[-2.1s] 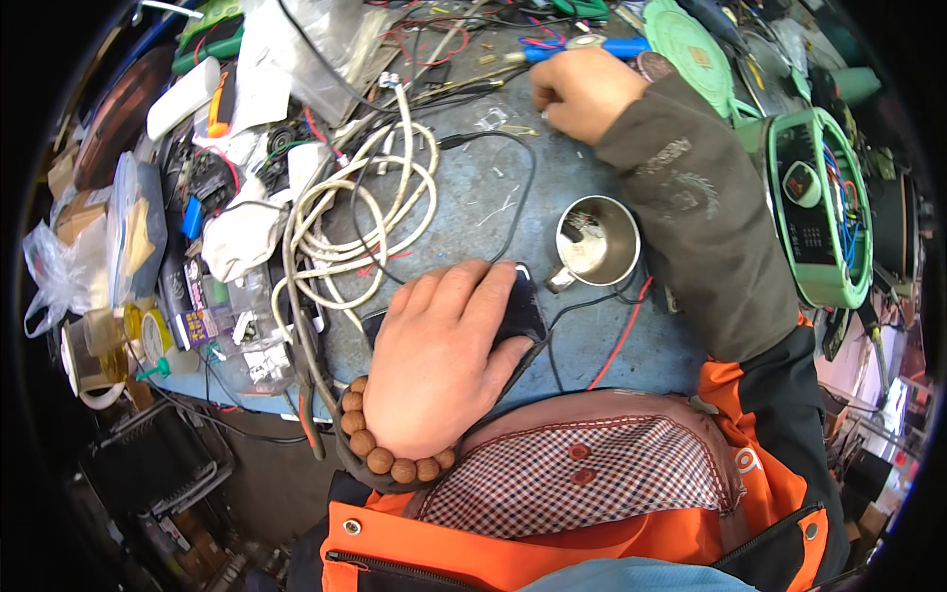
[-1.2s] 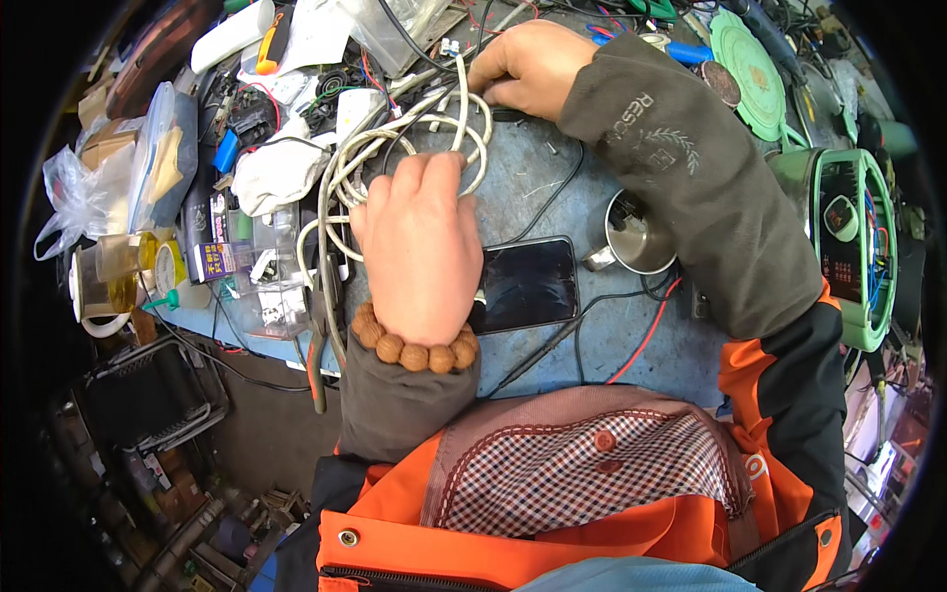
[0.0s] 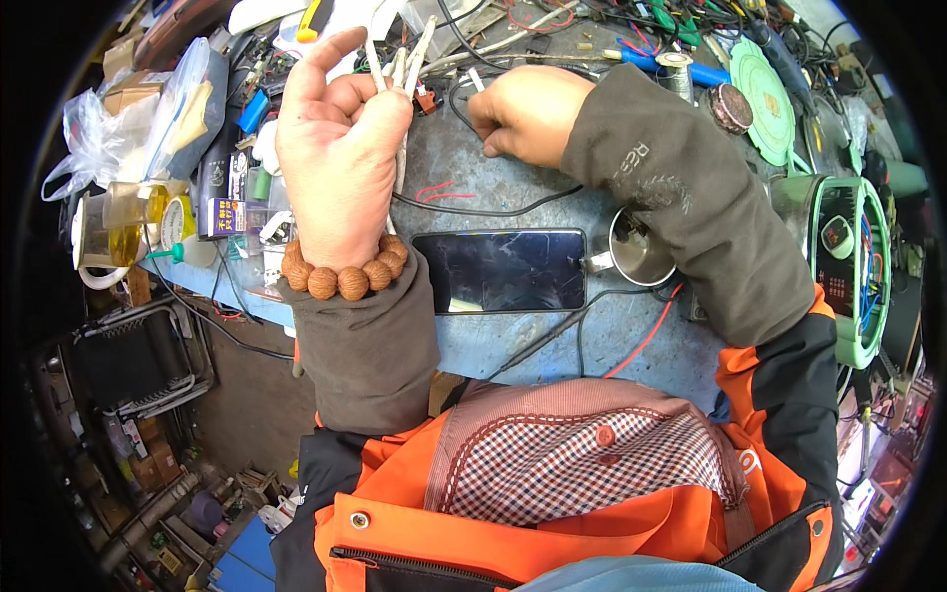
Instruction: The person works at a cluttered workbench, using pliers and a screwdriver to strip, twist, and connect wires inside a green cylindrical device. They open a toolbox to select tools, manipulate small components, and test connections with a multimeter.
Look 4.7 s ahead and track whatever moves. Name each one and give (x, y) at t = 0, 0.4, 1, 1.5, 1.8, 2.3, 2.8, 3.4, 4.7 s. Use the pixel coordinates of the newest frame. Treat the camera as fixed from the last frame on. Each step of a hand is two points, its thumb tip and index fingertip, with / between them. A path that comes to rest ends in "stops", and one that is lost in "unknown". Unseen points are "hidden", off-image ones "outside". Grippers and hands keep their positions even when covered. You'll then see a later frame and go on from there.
coiled white power cable: (397, 77) (392, 75) (382, 79) (367, 83) (354, 104) (362, 107) (364, 111) (335, 118) (339, 115)
left hand: (397, 93)/(360, 35) (391, 95)/(350, 42) (380, 97)/(337, 46) (353, 94)/(307, 52) (317, 101)/(281, 62) (322, 95)/(289, 59) (338, 98)/(296, 61) (313, 103)/(283, 65) (321, 102)/(288, 62)
right hand: (487, 151)/(490, 132) outside/(535, 19) (531, 103)/(535, 92) (509, 91)/(514, 84) (467, 90)/(464, 87) (474, 100)/(485, 88) (633, 251)/(650, 239) (690, 196)/(691, 192) (647, 217)/(641, 200)

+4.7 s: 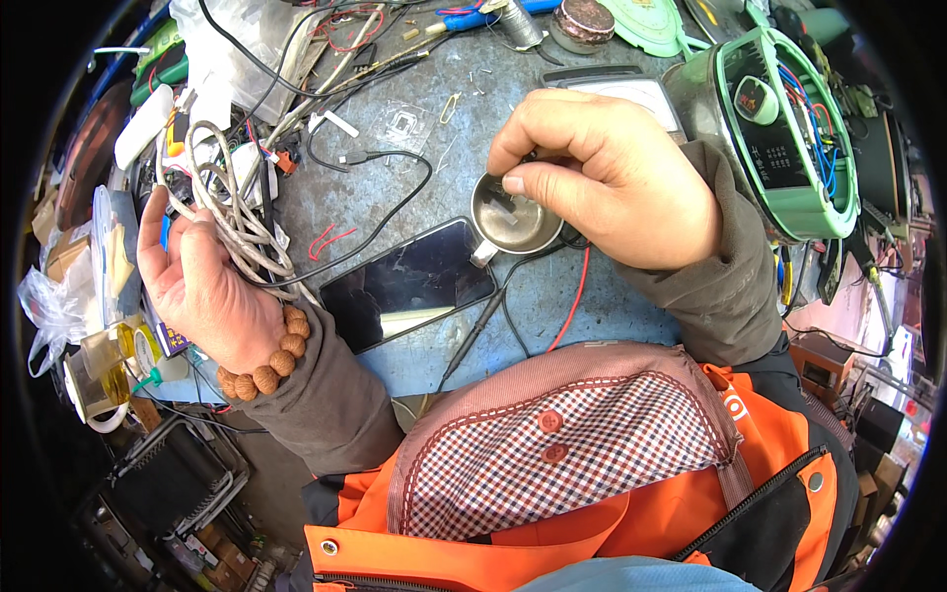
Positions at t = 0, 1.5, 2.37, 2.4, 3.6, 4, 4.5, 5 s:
coiled white power cable: (228, 204) (211, 216) (201, 229) (198, 229) (223, 175) (169, 157) (179, 179) (265, 155)
thin black USB cable: (388, 218) (388, 218) (388, 218) (388, 218) (379, 205) (330, 161) (291, 167) (291, 167)
left hand: (196, 211)/(162, 188) (212, 221)/(174, 196) (168, 266)/(161, 233) (168, 267)/(165, 231) (246, 195)/(201, 164) (163, 167)/(131, 163) (266, 160)/(268, 116) (229, 117)/(228, 70)
right hand: (516, 174)/(503, 160) outside (319, 41)/(340, 21) (320, 42)/(333, 24) (321, 84)/(286, 56) (332, 60)/(297, 37) (432, 12)/(396, 2) outside

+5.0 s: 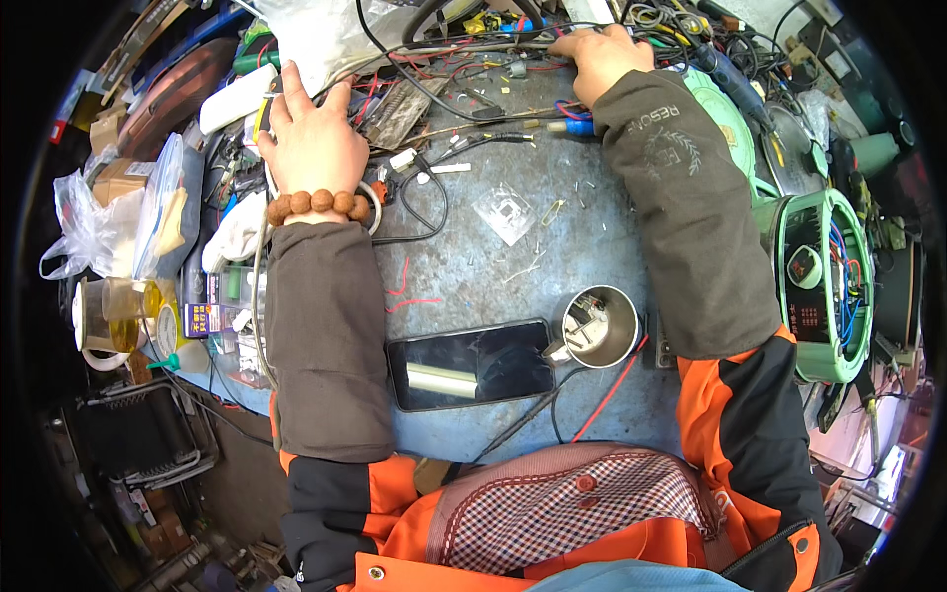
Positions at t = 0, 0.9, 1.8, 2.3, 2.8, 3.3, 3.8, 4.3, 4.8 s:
blue soldering iron: (577, 127) (561, 111) (574, 101) (582, 94) (582, 94) (591, 86) (614, 42) (636, 48) (636, 48)
thin black USB cable: (438, 225) (438, 225) (438, 225) (438, 225) (438, 225) (438, 225) (281, 187) (273, 194) (273, 194)
spool of solder wire: hidden hidden hidden (626, 121) (661, 111) stops
small black rectangular module: hidden hidden (569, 56) (490, 76) stops
left hand: (333, 128)/(344, 80) (396, 123)/(364, 99) (350, 68)/(334, 69) (384, 128)/(374, 101) (396, 100)/(385, 86) (454, 148)/(443, 142) (420, 97)/(408, 97) (479, 165)/(479, 143) (506, 153)/(517, 124)
right hand: (591, 70)/(555, 48) (574, 118)/(558, 102) (578, 42)/(581, 21) (587, 62)/(589, 54) (552, 79)/(533, 36) (604, 109)/(601, 82) (640, 51)/(649, 52) (650, 99)/(650, 77) (643, 109)/(641, 101)

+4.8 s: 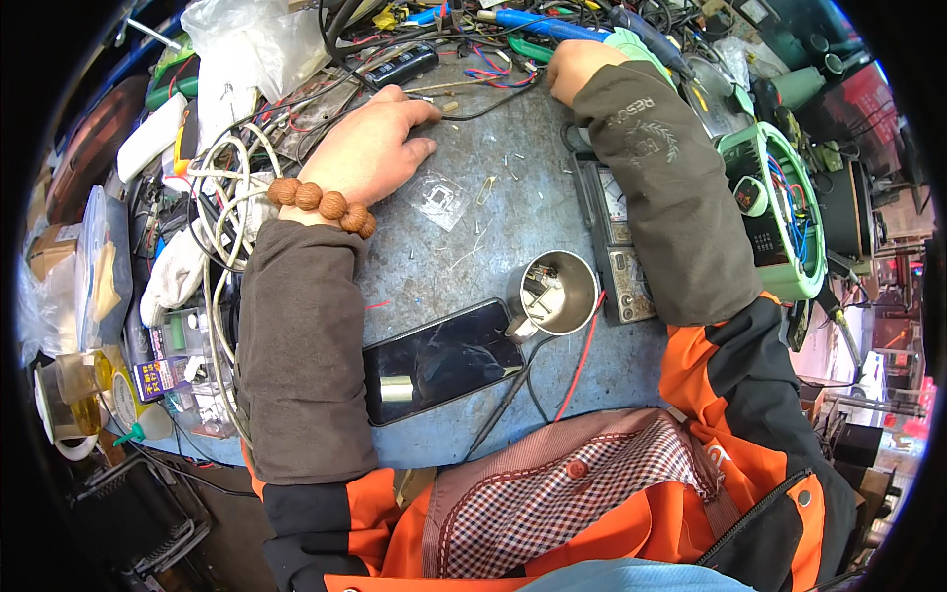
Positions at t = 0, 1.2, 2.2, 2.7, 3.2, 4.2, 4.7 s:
steel cup with handle: (558, 293) (558, 293) (558, 293) (558, 293) (569, 294) (826, 217) (777, 178)
left hand: (424, 144)/(431, 114) (407, 140)/(409, 108) (404, 123)/(400, 95) (398, 123)/(391, 96) (405, 148)/(400, 120) (338, 149)/(344, 121) (332, 155)/(336, 131)
right hand: (556, 80)/(553, 74) (520, 64)/(527, 66) (573, 158)/(554, 151) (584, 257)/(566, 243) (569, 335)/(548, 236) (817, 214)/(825, 201) (757, 178)/(774, 176)

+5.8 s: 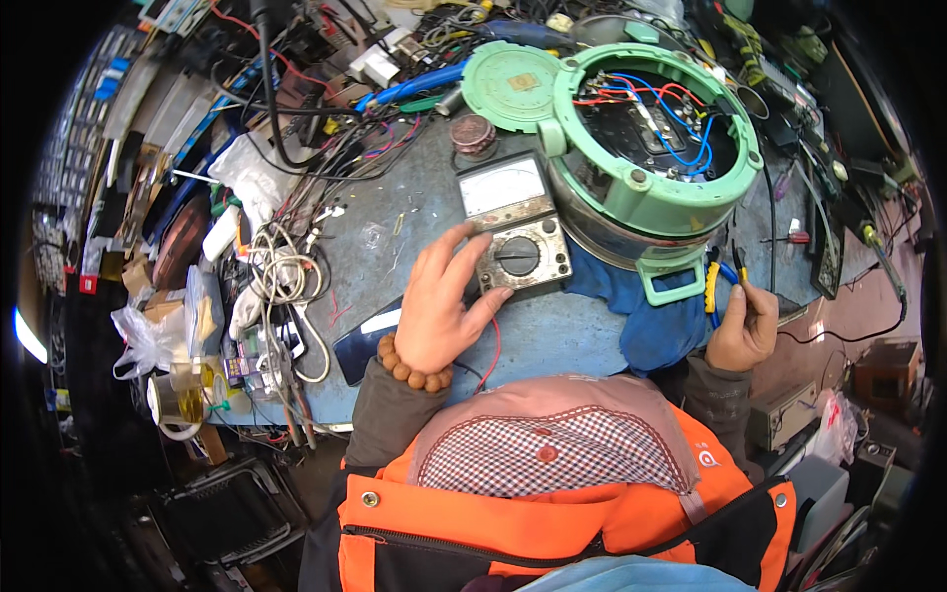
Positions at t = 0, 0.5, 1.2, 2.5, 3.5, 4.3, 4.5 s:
analog multimeter: (512, 225) (514, 222) (419, 232) hidden (343, 242) stops
green cylindrical cooker with exposed wiring: (651, 148) (651, 148) (651, 148) (632, 181) (558, 236) stops
black smartphone with cracked screen: (367, 340) (367, 340) (348, 359) hidden (341, 356) stops
left hand: (502, 296)/(489, 245) (551, 290)/(504, 223) (447, 273)/(394, 224) (598, 227)/(592, 175) (483, 299)/(473, 281) (414, 230)/(405, 223) (366, 230)/(367, 220)
right hand: (738, 290)/(743, 282) (730, 268)/(734, 263) (720, 273)/(724, 270) (699, 262)/(715, 250) (701, 251)/(712, 235) (704, 294)/(722, 277) (733, 304)/(738, 292)

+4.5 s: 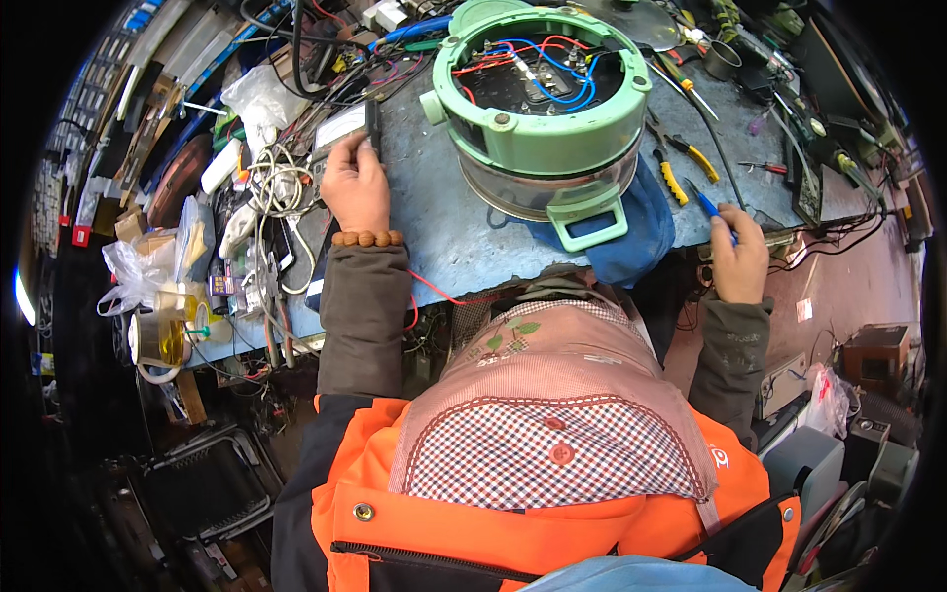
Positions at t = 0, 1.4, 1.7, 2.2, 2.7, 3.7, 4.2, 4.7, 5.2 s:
yellow-handled needle-nose pliers: (673, 154) (722, 171) (757, 151) outside outside outside outside outside outside
blue-handled cutters: (710, 210) (659, 146) (659, 146) hidden hidden hidden hidden hidden hidden
left hand: (365, 143)/(366, 135) (369, 148)/(370, 140) (331, 119)/(330, 104) (564, 17)/(569, 16) (547, 15)/(540, 29) (550, 27)/(547, 51) (551, 33)/(552, 53) (550, 35)/(542, 57) (519, 19)/(533, 25)
right hand: (718, 221)/(723, 213) (752, 183)/(750, 171) (811, 160)/(801, 147) outside outside outside outside outside outside

